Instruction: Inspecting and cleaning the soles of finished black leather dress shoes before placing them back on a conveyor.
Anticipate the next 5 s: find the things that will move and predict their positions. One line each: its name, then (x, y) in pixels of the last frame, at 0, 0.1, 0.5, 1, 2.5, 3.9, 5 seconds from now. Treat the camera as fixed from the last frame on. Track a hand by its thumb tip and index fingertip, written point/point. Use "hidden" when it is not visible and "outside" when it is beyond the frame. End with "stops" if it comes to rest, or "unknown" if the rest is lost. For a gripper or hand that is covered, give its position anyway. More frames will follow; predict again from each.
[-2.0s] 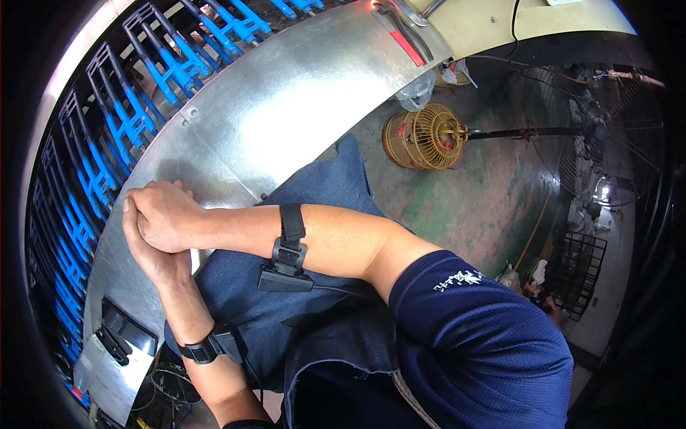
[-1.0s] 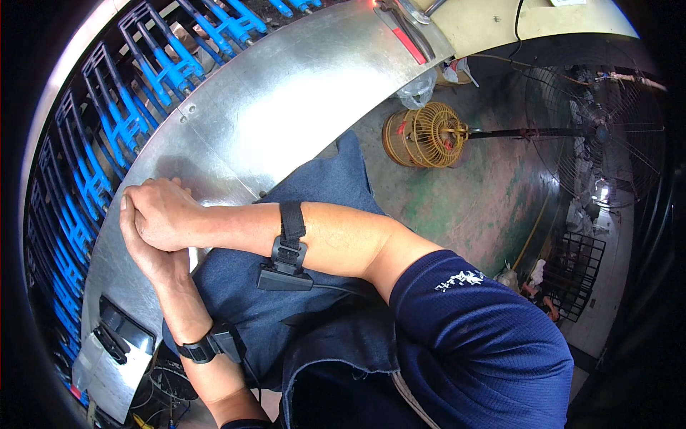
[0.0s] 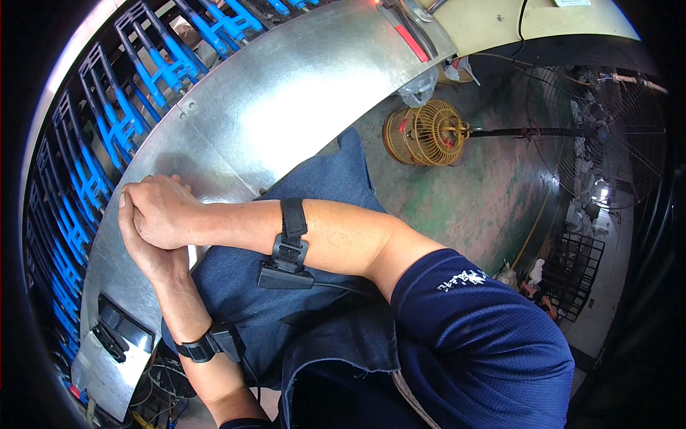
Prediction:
left hand: (126, 196)/(146, 176) (123, 196)/(143, 177) (126, 194)/(148, 175) (131, 195)/(153, 175) (168, 170)/(174, 160) (166, 161)/(178, 145) (172, 161)/(182, 148)
right hand: (136, 206)/(139, 208) (136, 206)/(139, 208) (135, 204)/(140, 206) (141, 201)/(143, 201) (157, 186)/(157, 192) (159, 176)/(161, 185) (168, 173)/(163, 183)

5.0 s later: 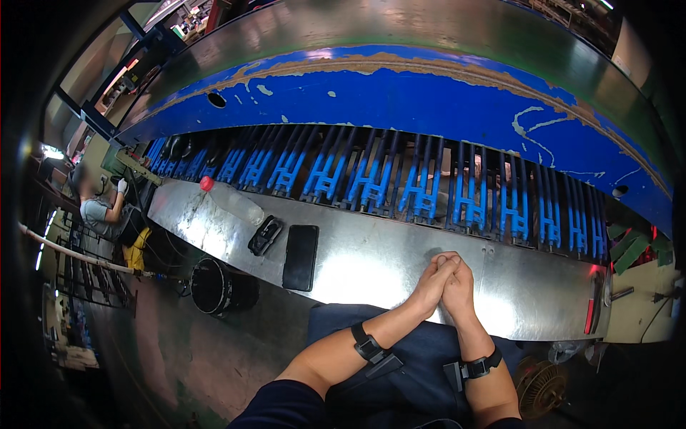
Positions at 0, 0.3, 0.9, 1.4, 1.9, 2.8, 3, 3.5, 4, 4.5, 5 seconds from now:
left hand: (449, 258)/(454, 257) (452, 260)/(456, 259) (454, 259)/(460, 259) (456, 259)/(461, 256) (458, 259)/(463, 257) (488, 258)/(485, 256) (490, 259)/(480, 261) (494, 261)/(489, 259) (492, 260)/(486, 255) (492, 274)/(490, 269) (443, 260)/(446, 259)
right hand: (443, 261)/(434, 261) (443, 261)/(434, 260) (442, 259)/(435, 261) (444, 258)/(436, 261) (446, 259)/(438, 262) (458, 275)/(449, 276) (457, 280)/(447, 282) (437, 292)/(427, 295) (423, 302)/(413, 307) (429, 287)/(420, 289) (428, 254)/(419, 256)

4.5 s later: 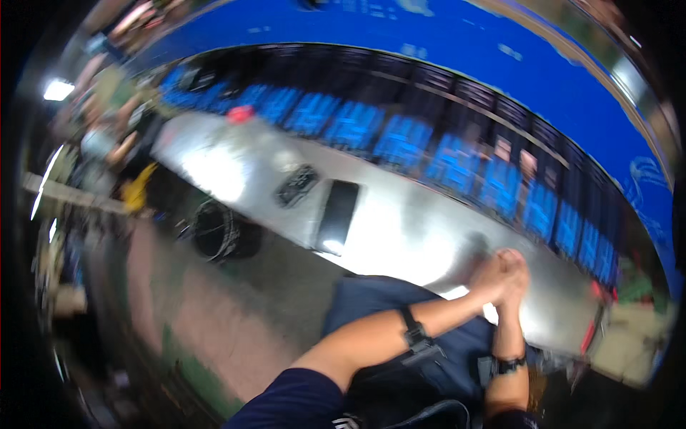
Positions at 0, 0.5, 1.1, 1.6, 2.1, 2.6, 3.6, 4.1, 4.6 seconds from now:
left hand: (523, 272)/(520, 266) (492, 249)/(491, 247) (486, 243)/(487, 243) (487, 243)/(487, 243) (491, 247)/(492, 246) (490, 244)/(490, 243) (506, 260)/(506, 257) (501, 279)/(501, 273) (501, 280)/(500, 273)
right hand: (473, 274)/(463, 274) (478, 239)/(468, 239) unknown

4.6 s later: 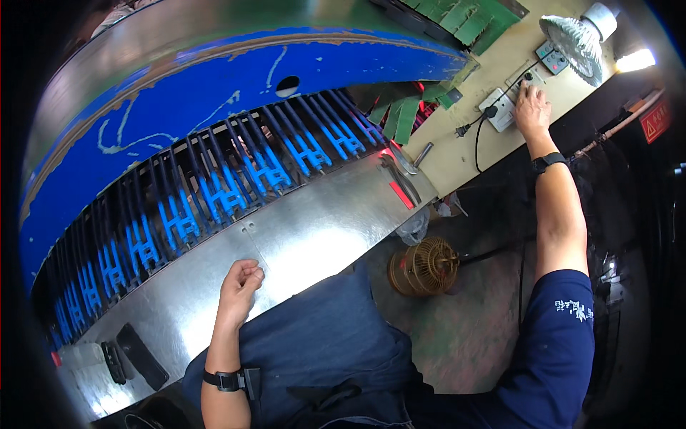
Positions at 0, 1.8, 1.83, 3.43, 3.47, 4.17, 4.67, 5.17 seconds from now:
left hand: (258, 271)/(257, 265) (275, 288)/(265, 269) (274, 289)/(265, 270) (268, 283)/(258, 267) (268, 283)/(258, 267) (269, 282)/(259, 266) (260, 279)/(255, 265) (257, 284)/(248, 270)
right hand: (523, 101)/(524, 81) (344, 218)/(347, 203) stops

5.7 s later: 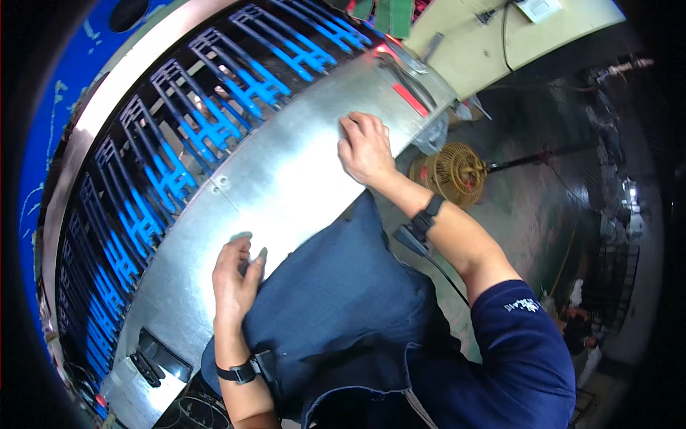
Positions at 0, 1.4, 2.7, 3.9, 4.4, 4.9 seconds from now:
black leather lace-up shoe: hidden hidden (346, 98) (331, 109) (383, 139) (365, 349)
black ribbed rubber sole: hidden hidden hidden outside (269, 362) (271, 355)
left hand: (262, 257)/(249, 239) (256, 250)/(250, 244) (269, 218)/(252, 193) (489, 81)/(484, 43) (337, 375)/(325, 377) (212, 371)/(204, 345)
right hand: (345, 142)/(345, 121) (333, 33)/(343, 24) (394, 118)/(389, 115) (351, 141)/(358, 107) (408, 83)/(398, 55) (361, 339)/(330, 318)

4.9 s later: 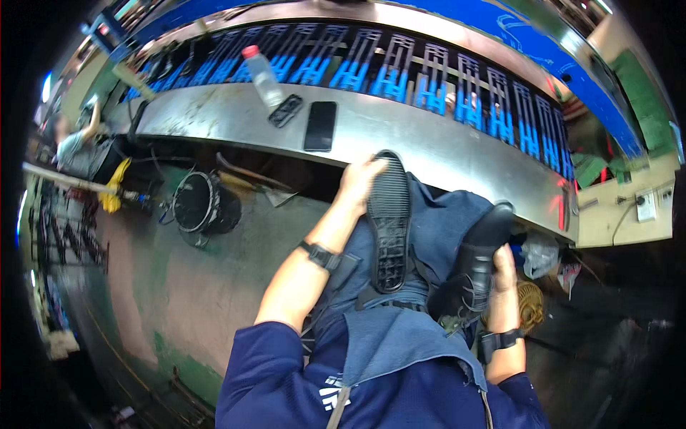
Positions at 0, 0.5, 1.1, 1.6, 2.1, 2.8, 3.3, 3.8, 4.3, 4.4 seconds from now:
black leather lace-up shoe: (474, 268) (476, 265) (469, 290) (467, 289) (467, 295) (469, 285) (486, 278) (491, 281) (467, 246) (440, 243)
black ribbed rubber sole: (389, 221) (382, 231) (444, 241) (442, 243) (441, 254) (447, 242) (469, 243) (486, 232) (467, 211) (463, 208)
left hand: (388, 164)/(397, 156) (340, 161)/(406, 171) (461, 233)/(488, 229) (459, 236)/(486, 232) (461, 243)/(487, 241) (483, 283)/(483, 214) (487, 290)/(488, 221) (490, 256)/(504, 216) (480, 246)/(463, 197) (448, 216)/(446, 193)
right hand: (499, 248)/(482, 232) (503, 259)/(459, 259) (487, 287)/(448, 269) (486, 284)/(448, 267) (487, 286)/(445, 273) (482, 281)/(448, 270) (492, 260)/(462, 261) (493, 255)/(449, 266) (488, 252)/(462, 244) (457, 263)/(459, 247)

